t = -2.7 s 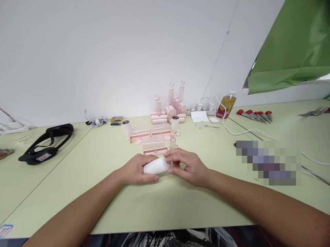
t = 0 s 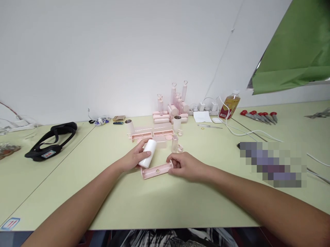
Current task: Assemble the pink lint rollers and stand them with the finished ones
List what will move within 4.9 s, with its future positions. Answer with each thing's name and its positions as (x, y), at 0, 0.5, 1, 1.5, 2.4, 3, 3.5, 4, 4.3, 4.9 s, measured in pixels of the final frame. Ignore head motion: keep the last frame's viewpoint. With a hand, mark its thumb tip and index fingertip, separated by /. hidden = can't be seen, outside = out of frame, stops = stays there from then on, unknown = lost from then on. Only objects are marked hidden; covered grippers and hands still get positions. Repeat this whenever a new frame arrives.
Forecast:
white lint paper roll: (148, 154) (151, 161) (154, 166) (154, 165) (157, 160) (157, 162) (157, 163) (156, 161) (158, 163) (159, 163)
round pink roll end cap: (153, 141) (158, 149) (163, 154) (164, 154) (168, 160) (167, 164) (167, 165) (167, 163) (169, 163) hidden
pink lint roller frame: (157, 171) (156, 178) (158, 180) (158, 176) (160, 167) hidden hidden hidden hidden hidden
left hand: (152, 152)/(153, 141) (155, 158)/(159, 149) (157, 162)/(163, 153) (157, 163)/(162, 148) (158, 164)/(162, 152) (161, 165)/(155, 163) (161, 168)/(154, 163) (157, 162)/(152, 161) (160, 164)/(151, 161) (162, 166)/(152, 163)
right hand: (171, 172)/(169, 167) (167, 169)/(169, 169) (167, 162)/(167, 167) (166, 159)/(168, 164) (167, 161)/(170, 163) (166, 166)/(169, 165) (166, 169)/(169, 167) (168, 165)/(171, 165) stops

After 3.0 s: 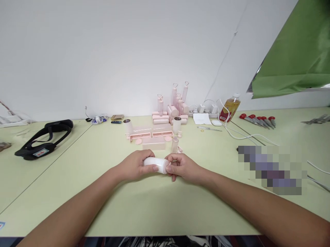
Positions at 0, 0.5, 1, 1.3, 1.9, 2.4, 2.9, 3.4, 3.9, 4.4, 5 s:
right hand: (165, 169)/(167, 167) (165, 172)/(167, 169) (166, 168)/(170, 168) (166, 167)/(169, 167) (166, 166)/(167, 167) (164, 167)/(172, 171) (164, 169)/(173, 172) (164, 172)/(171, 172) (164, 172)/(169, 172) (164, 170)/(168, 172) (162, 172)/(166, 172)

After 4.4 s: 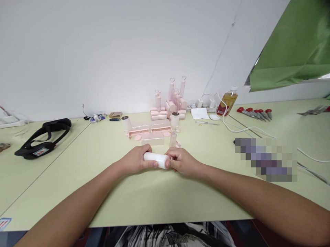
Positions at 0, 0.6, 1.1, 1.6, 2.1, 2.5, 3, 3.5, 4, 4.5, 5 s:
round pink roll end cap: (167, 162) (167, 162) (167, 159) (168, 158) (168, 157) (169, 155) hidden hidden hidden hidden hidden
left hand: (158, 164)/(149, 158) (161, 166)/(154, 156) (162, 164)/(155, 156) (162, 164)/(155, 155) (162, 164)/(155, 156) (163, 163)/(155, 156) (161, 162)/(155, 153) (158, 162)/(156, 155) (160, 169)/(161, 156) (158, 166)/(158, 155) (154, 158)/(153, 154)
right hand: (163, 164)/(167, 165) (160, 165)/(165, 166) (162, 165)/(165, 162) (161, 166)/(165, 162) (161, 165)/(164, 161) (163, 163)/(165, 158) (164, 159)/(163, 150) (166, 156)/(163, 145) (164, 162)/(160, 150) (176, 141)/(180, 136) (170, 147)/(173, 149)

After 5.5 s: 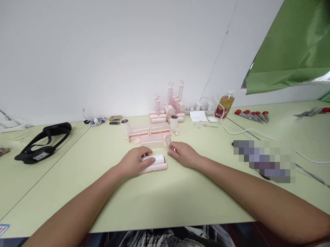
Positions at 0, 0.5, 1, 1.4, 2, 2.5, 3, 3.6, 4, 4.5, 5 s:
pink lint roller frame: (155, 167) (157, 168) (159, 167) (161, 167) hidden hidden hidden hidden hidden hidden hidden
translucent pink roller handle: (169, 143) (168, 147) (167, 169) (163, 157) (166, 165) (163, 166) (162, 163) (162, 167) (162, 168) (161, 168) (161, 165)
pink handle cap with loop: hidden (177, 155) (179, 173) (175, 159) (177, 163) (173, 165) (176, 159) (176, 163) (176, 164) (175, 164) (172, 164)
left hand: (153, 159)/(152, 157) (153, 157)/(156, 144) (160, 165)/(166, 161) (161, 165)/(161, 156) (164, 171)/(164, 162) (162, 172)/(162, 164) (163, 170)/(162, 161) (163, 174)/(160, 166) (163, 176)/(159, 168) (163, 176)/(159, 170) (164, 172)/(163, 165)
right hand: (169, 152)/(172, 152) (168, 159)/(172, 160) (166, 166)/(175, 172) (171, 146)/(171, 154) (171, 150)/(172, 158) (168, 156)/(167, 160) (169, 155)/(178, 172) (169, 161)/(182, 172) (169, 165)/(180, 174) (168, 165)/(179, 175) (171, 154)/(177, 173)

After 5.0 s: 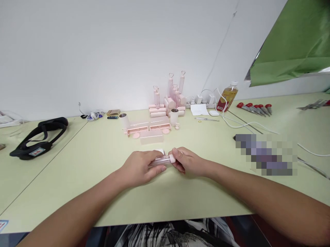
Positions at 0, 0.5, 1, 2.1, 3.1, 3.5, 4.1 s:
white lint paper roll: (159, 152) (159, 151) (159, 152) (150, 143) (148, 148) stops
pink handle cap with loop: (173, 158) (179, 167) hidden hidden hidden hidden hidden
translucent pink roller cover: (152, 139) (152, 139) (152, 139) hidden hidden hidden (143, 139)
left hand: (164, 167)/(163, 160) (157, 159)/(156, 150) (161, 167)/(163, 160) (154, 146)/(155, 144) (156, 150)/(155, 143) (159, 151)/(156, 143) (154, 145)/(152, 144)
right hand: (172, 149)/(178, 168) (170, 161)/(168, 167) (169, 174)/(169, 169) (166, 166)/(168, 162) (165, 166)/(160, 160) (164, 164)/(162, 161) (164, 163)/(163, 162)

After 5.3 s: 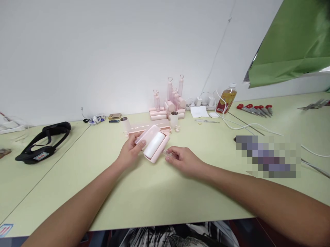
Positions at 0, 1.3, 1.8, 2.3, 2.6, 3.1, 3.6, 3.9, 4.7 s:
white lint paper roll: (154, 145) (156, 144) (155, 140) (146, 111) (130, 105) (127, 114) stops
pink lint roller frame: (160, 149) (160, 148) (158, 144) (147, 110) (129, 104) (127, 112) stops
translucent pink roller handle: (170, 155) (168, 155) (170, 152) (141, 88) (127, 90) (123, 104) stops
pink handle cap with loop: hidden (190, 176) (162, 121) (135, 67) (125, 77) (120, 97) stops
translucent pink roller cover: (147, 136) (154, 142) (153, 137) (144, 114) (132, 107) (127, 116) stops
left hand: (146, 140)/(145, 135) (180, 183)/(187, 168) (183, 175)/(185, 176) (138, 66)/(136, 74) (129, 75)/(124, 80) (125, 96)/(121, 96) (126, 101)/(123, 96) (124, 100)/(122, 95) (111, 123)/(111, 121)
right hand: (166, 158)/(167, 158) (165, 154)/(167, 159) (170, 147)/(169, 155) (167, 155)/(166, 161) (165, 156)/(165, 163) (165, 159)/(165, 164) stops

